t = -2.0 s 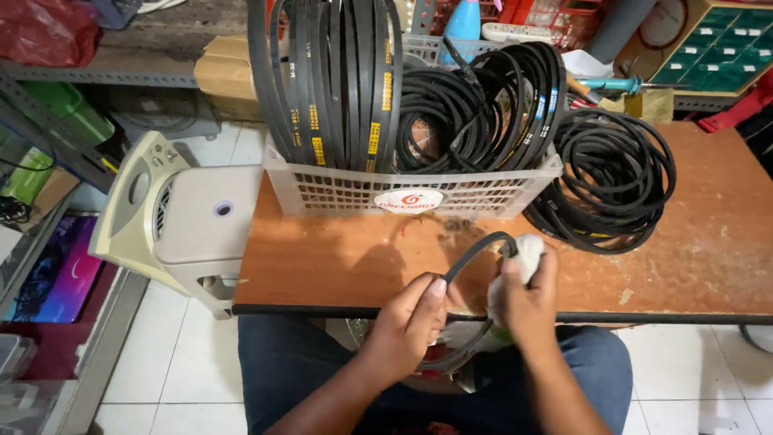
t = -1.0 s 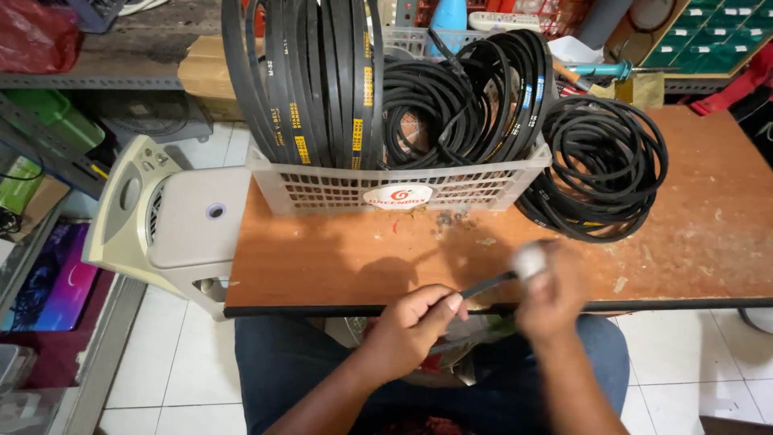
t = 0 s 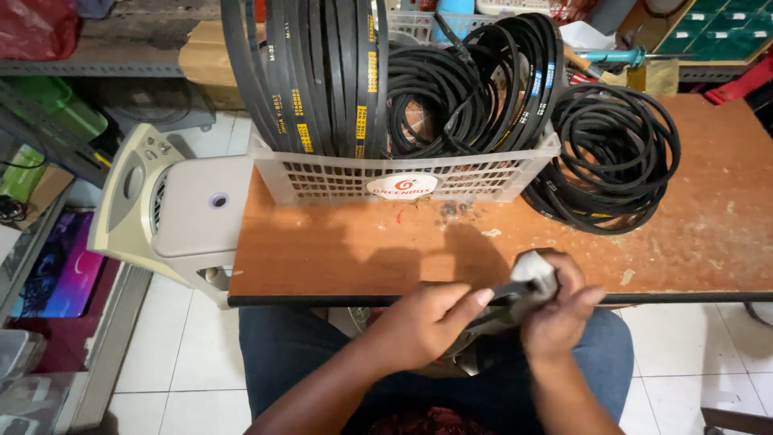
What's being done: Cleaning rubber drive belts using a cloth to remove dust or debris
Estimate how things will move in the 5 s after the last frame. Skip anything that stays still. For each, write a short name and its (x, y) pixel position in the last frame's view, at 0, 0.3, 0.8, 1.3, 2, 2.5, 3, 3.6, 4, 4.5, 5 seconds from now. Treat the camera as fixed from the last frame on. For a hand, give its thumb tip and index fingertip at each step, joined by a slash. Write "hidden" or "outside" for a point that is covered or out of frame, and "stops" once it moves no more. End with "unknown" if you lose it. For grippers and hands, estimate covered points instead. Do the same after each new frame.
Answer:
white cloth rag: (535, 275) (548, 263) (490, 286) (481, 289) (544, 264) (536, 265) (535, 276) (545, 267) (595, 257) (532, 259) (546, 278)
black rubber V-belt: (501, 302) (505, 308) (468, 312) (462, 319) (494, 292) (506, 287) (508, 299) (498, 288) (515, 296) (513, 289) (475, 342)
left hand: (486, 297)/(452, 322) (479, 303)/(469, 334) (472, 299)/(465, 309) (484, 291)/(456, 315) (457, 296)/(456, 311) (491, 290)/(485, 294) (500, 303)/(506, 296) (465, 281)/(467, 286) (459, 308)/(459, 320) (484, 300)/(479, 303) (469, 318)/(476, 308)
right hand: (600, 298)/(533, 266) (581, 265)/(550, 254) (485, 294)/(482, 279) (472, 294)/(468, 283) (553, 291)/(542, 249) (544, 276)/(529, 246) (533, 289)/(526, 263) (561, 284)/(540, 248) (615, 278)/(613, 281) (554, 303)/(536, 252) (442, 376)/(464, 306)

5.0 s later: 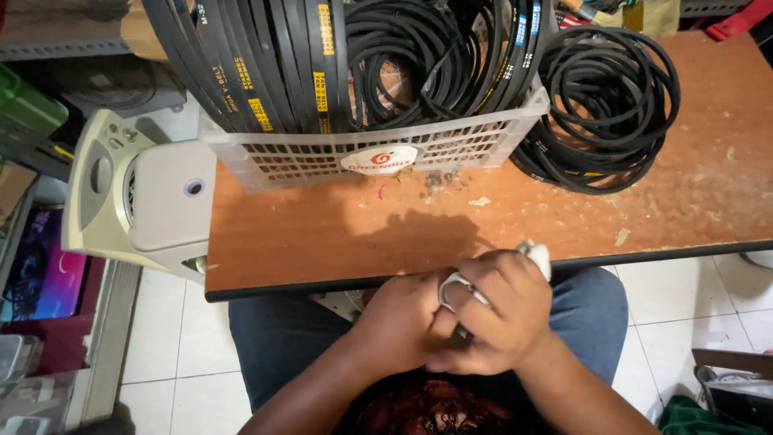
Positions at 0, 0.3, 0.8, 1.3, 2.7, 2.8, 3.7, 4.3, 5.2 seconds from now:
white cloth rag: (534, 257) (514, 247) (522, 305) (543, 303) (551, 257) (540, 246) (597, 225) (579, 261) (644, 140)
black rubber V-belt: (461, 329) (443, 261) (460, 309) (488, 315) (483, 244) (494, 274) (494, 282) (535, 287) (564, 259)
left hand: (454, 303)/(463, 291) (361, 266)/(378, 284) (453, 354)/(460, 311) (462, 303)/(457, 310) (459, 260)/(456, 249) (485, 289)/(480, 270) (427, 338)/(426, 315) (528, 322)/(503, 312) (494, 364)/(487, 367)
right hand: (427, 369)/(448, 292) (555, 256)/(523, 223) (489, 332)/(498, 291) (599, 351)/(533, 297) (584, 267)/(600, 228) (561, 223)/(568, 200) (588, 191)/(614, 204) (561, 204)/(597, 247) (617, 97)/(638, 154)

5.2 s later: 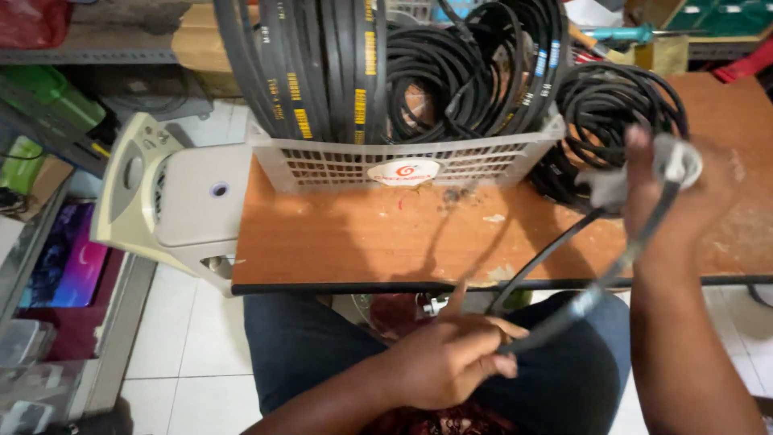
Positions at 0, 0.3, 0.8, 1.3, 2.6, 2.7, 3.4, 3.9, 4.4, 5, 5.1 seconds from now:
white cloth rag: (658, 167) (517, 279) (572, 263) (635, 235) (565, 259) (617, 228) (597, 239) (603, 251) (707, 288) (581, 287) (544, 304)
black rubber V-belt: (580, 272) (511, 301) (522, 305) (546, 295) (513, 308) (539, 306) (521, 297) (522, 308) (579, 245) hidden hidden
left hand: (510, 365)/(502, 368) (517, 303)/(511, 340) (497, 339)/(514, 324) (467, 341)/(471, 339) (476, 350)/(475, 377) (434, 358)/(438, 392) (446, 346)/(449, 373) (441, 343)/(428, 367) (398, 235)/(410, 226) (422, 252)/(410, 229) (421, 249)/(410, 225)
right hand: (634, 126)/(652, 179) (494, 229)/(516, 256) (556, 226)/(559, 235) (609, 199)/(625, 223) (535, 225)/(559, 235) (611, 174)/(602, 156) (576, 205)/(603, 227) (575, 246)/(584, 244) (761, 256)/(722, 259) (586, 265)/(580, 260) (533, 298)/(533, 284)

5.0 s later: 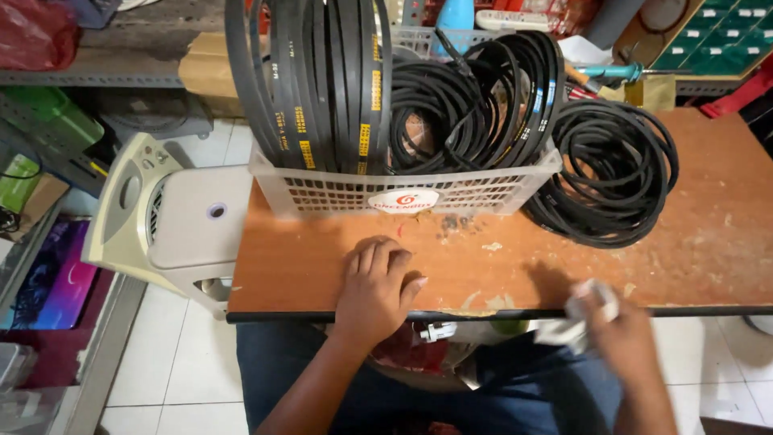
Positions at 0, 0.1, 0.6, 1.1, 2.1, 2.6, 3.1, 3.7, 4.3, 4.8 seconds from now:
white cloth rag: (580, 317) (544, 334) (515, 165) (470, 139) (645, 124) (527, 292) (529, 121) (524, 321) (518, 289) (520, 285)
black rubber V-belt with yellow lettering: hidden hidden hidden hidden (546, 37) (430, 230) (422, 274) (418, 277) (458, 228) (452, 245)
black rubber V-belt: hidden hidden hidden hidden outside (604, 276) (534, 92) hidden hidden hidden
left hand: (423, 280)/(411, 256) (422, 277)/(411, 252) (425, 275)/(412, 246) (425, 274)/(409, 246) (423, 276)/(411, 247) (351, 246)/(359, 244) (356, 248)/(362, 258) (339, 234)/(358, 232) (446, 211)/(457, 200) (458, 245)/(470, 231)
right hand: (585, 295)/(578, 289) (533, 327)/(533, 313) (505, 152)/(504, 133) (466, 101)/(482, 99) (641, 73)/(658, 53) (529, 244)/(533, 253) (573, 92)/(587, 60) (520, 312)/(526, 305) (552, 282)/(533, 270) (550, 273)/(536, 270)

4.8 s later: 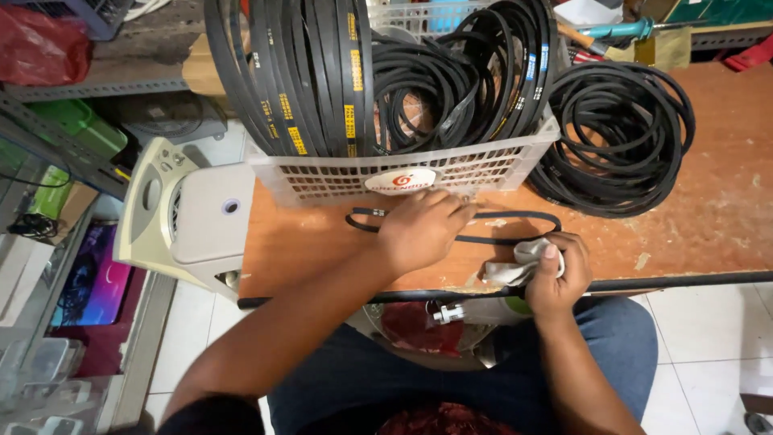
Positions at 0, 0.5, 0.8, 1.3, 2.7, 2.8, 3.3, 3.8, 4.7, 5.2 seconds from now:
white cloth rag: (525, 262) (530, 266) (586, 267) (646, 197) (495, 215) (517, 206) (562, 210) (619, 211) (450, 226) (453, 229)
black rubber V-belt with yellow lettering: (454, 226) (454, 230) (452, 229) (451, 222) (452, 226) (452, 221) (482, 209) (521, 205) (448, 206) (440, 219)
left hand: (460, 225)/(472, 210) (464, 241)/(461, 236) (457, 236)/(465, 226) (454, 225)/(463, 215) (458, 212)/(462, 207) (461, 207)/(459, 203) (423, 206)/(428, 195) (413, 204)/(423, 190) (449, 210)/(437, 202) (455, 221)/(447, 223)
right hand: (555, 248)/(541, 246) (565, 249)/(545, 254) (648, 265)/(602, 251) (681, 186)/(704, 186) (497, 218)/(497, 204) (515, 210)/(519, 194) (575, 205)/(589, 187) (664, 189)/(669, 188) (444, 226)/(450, 211) (447, 229)/(449, 218)

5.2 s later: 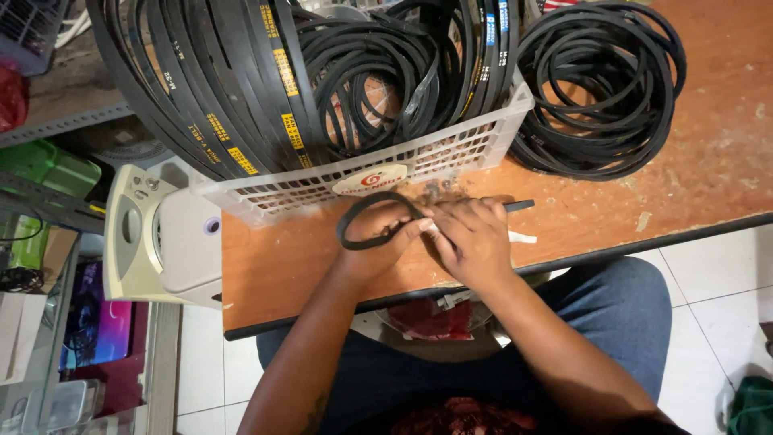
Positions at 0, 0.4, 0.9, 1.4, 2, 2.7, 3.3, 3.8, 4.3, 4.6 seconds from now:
white cloth rag: (432, 225) (434, 227) (558, 181) (558, 181) (619, 194) (455, 253) (632, 173) (461, 213) (436, 213) (432, 223)
black rubber V-belt with yellow lettering: (417, 217) (414, 224) (426, 220) (429, 218) (535, 240) (473, 334) (491, 206) (428, 191) (423, 194) (420, 196)
left hand: (432, 218)/(424, 221) (425, 220)/(415, 231) (418, 218)/(418, 217) (418, 224)/(417, 219) (404, 227)/(412, 203) (440, 275)/(436, 286) (361, 208)/(366, 233) (413, 204)/(418, 203) (414, 214)/(414, 212) (424, 226)/(418, 219)
right hand: (426, 226)/(426, 214) (437, 228)/(437, 209) (554, 182)/(562, 162) (559, 173)/(571, 151) (630, 168)/(626, 168) (453, 259)/(451, 247) (634, 167)/(654, 144) (462, 211)/(469, 204) (433, 218)/(438, 198) (425, 234)/(431, 203)

